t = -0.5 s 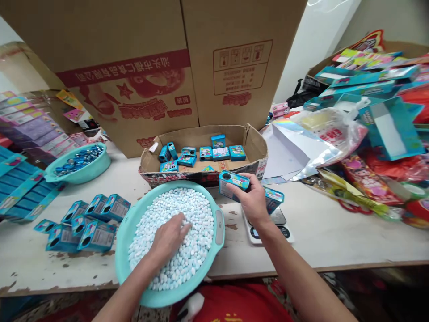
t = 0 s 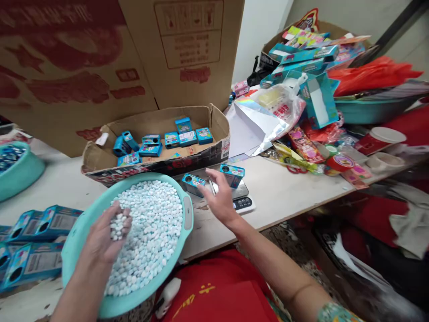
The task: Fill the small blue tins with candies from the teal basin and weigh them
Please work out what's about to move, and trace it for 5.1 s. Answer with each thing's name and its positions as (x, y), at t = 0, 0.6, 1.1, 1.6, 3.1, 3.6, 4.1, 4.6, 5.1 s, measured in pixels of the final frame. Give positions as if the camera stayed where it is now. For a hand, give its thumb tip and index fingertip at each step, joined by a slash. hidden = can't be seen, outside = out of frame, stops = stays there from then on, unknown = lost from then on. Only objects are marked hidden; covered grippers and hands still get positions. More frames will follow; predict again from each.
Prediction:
small blue tin: (232, 175) (232, 175) (167, 195) (147, 208) (231, 175) (231, 175) (230, 172) (164, 199) (156, 201)
handful of pale candies: (120, 224) (116, 219) (102, 208) (102, 199) hidden hidden hidden hidden hidden
left hand: (125, 205)/(121, 210) (115, 202)/(119, 207) (83, 177)/(98, 193) (90, 176)/(103, 189) unknown
right hand: (202, 186)/(207, 172) (238, 178)/(248, 164) (161, 206)/(166, 191) (136, 222)/(141, 207) (266, 190)/(269, 187) (269, 189)/(270, 188) (230, 173)/(233, 165) (156, 213)/(156, 196) (144, 215)/(145, 197)

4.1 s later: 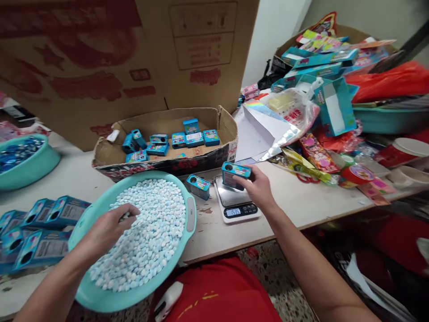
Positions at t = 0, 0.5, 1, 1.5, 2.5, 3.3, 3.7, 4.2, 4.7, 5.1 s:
small blue tin: (198, 186) (198, 186) (198, 186) (197, 186) (166, 201) (142, 213) (222, 179) (236, 181) stops
small blue tin: (236, 175) (168, 197) (160, 198) (64, 178) (87, 189) stops
handful of pale candies: hidden hidden hidden hidden (121, 220) (87, 212) hidden hidden hidden hidden
left hand: (138, 213)/(137, 217) (144, 199)/(154, 198) (140, 209)/(148, 184) (61, 173)/(35, 170) (122, 197)/(125, 208) (76, 185)/(93, 198) (129, 224)/(127, 217) (134, 222)/(133, 219) (135, 222)/(135, 220) (135, 224)/(136, 225)
right hand: (236, 176)/(240, 168) (159, 210)/(160, 194) (147, 211)/(150, 194) (197, 188)/(206, 173) (158, 209)/(161, 192) (133, 222)/(134, 203) (221, 181)/(223, 170) (265, 176)/(265, 172) (270, 185)/(271, 182) (269, 185)/(269, 182)

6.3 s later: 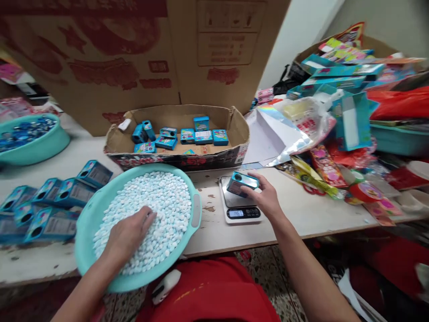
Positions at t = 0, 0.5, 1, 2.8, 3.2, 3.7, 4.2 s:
small blue tin: (243, 184) (164, 205) (155, 205) (243, 185) (243, 186) (179, 179) (178, 179)
handful of pale candies: hidden (107, 202) (117, 198) hidden hidden hidden hidden
left hand: (154, 216)/(151, 219) (100, 178)/(107, 191) (100, 169)/(114, 185) (145, 219)/(141, 213) (142, 219)/(140, 213) (115, 189)/(138, 182) (132, 207)/(125, 182)
right hand: (244, 185)/(250, 174) (162, 216)/(168, 198) (146, 218)/(151, 199) (274, 197)/(277, 194) (251, 193)/(261, 181) (175, 191)/(175, 175) (158, 191)/(165, 176)

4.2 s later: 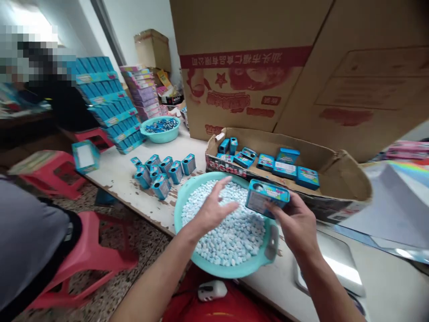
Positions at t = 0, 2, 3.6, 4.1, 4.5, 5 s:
small blue tin: (267, 198) (146, 187) stops
small blue tin: (288, 157) (309, 145) (241, 198) (234, 203) (235, 203) (239, 202)
handful of pale candies: hidden hidden (216, 188) (224, 182) (230, 185) hidden
right hand: (262, 201)/(267, 191) (305, 152)/(308, 145) (244, 208)/(246, 200) (236, 210)/(240, 197) (237, 209)/(240, 196) (242, 209)/(245, 196)

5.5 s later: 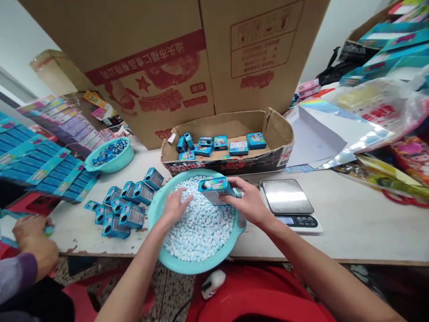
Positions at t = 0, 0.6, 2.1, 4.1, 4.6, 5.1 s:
small blue tin: (216, 190) (211, 192) (201, 202) (289, 187) stops
small blue tin: (256, 140) (256, 140) (256, 140) (256, 140) (252, 133) (246, 124)
left hand: (193, 194)/(188, 191) (190, 194)/(186, 196) (173, 175)/(172, 179) (197, 211)/(201, 209) unknown
right hand: (222, 197)/(220, 184) (216, 197)/(215, 185) (202, 209)/(200, 195) (252, 130)/(253, 120) unknown

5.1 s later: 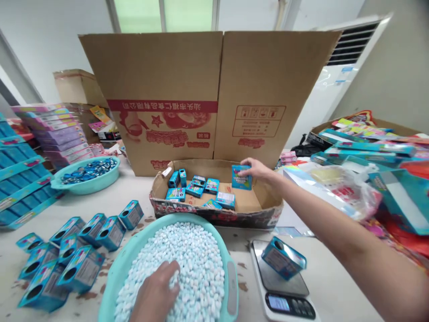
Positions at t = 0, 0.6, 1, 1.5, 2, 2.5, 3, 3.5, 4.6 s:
small blue tin: (284, 259) (284, 259) (284, 259) (284, 249) (189, 260) (192, 260) (286, 258) stops
small blue tin: (242, 177) (258, 250) (256, 321) outside stops
left hand: (170, 280)/(179, 272) (192, 292)/(187, 278) (186, 261)/(180, 265) (172, 250)/(175, 256) (175, 216)/(174, 232) (174, 216)/(173, 231) (188, 291)/(180, 271) (174, 298)/(180, 291) (179, 284)/(186, 279)
right hand: (238, 170)/(240, 167) (283, 271)/(287, 253) outside (286, 252)/(290, 240) (187, 277)/(190, 254) (191, 278)/(195, 254) (286, 258)/(288, 247) (340, 284)/(341, 276) (300, 276)/(311, 260)

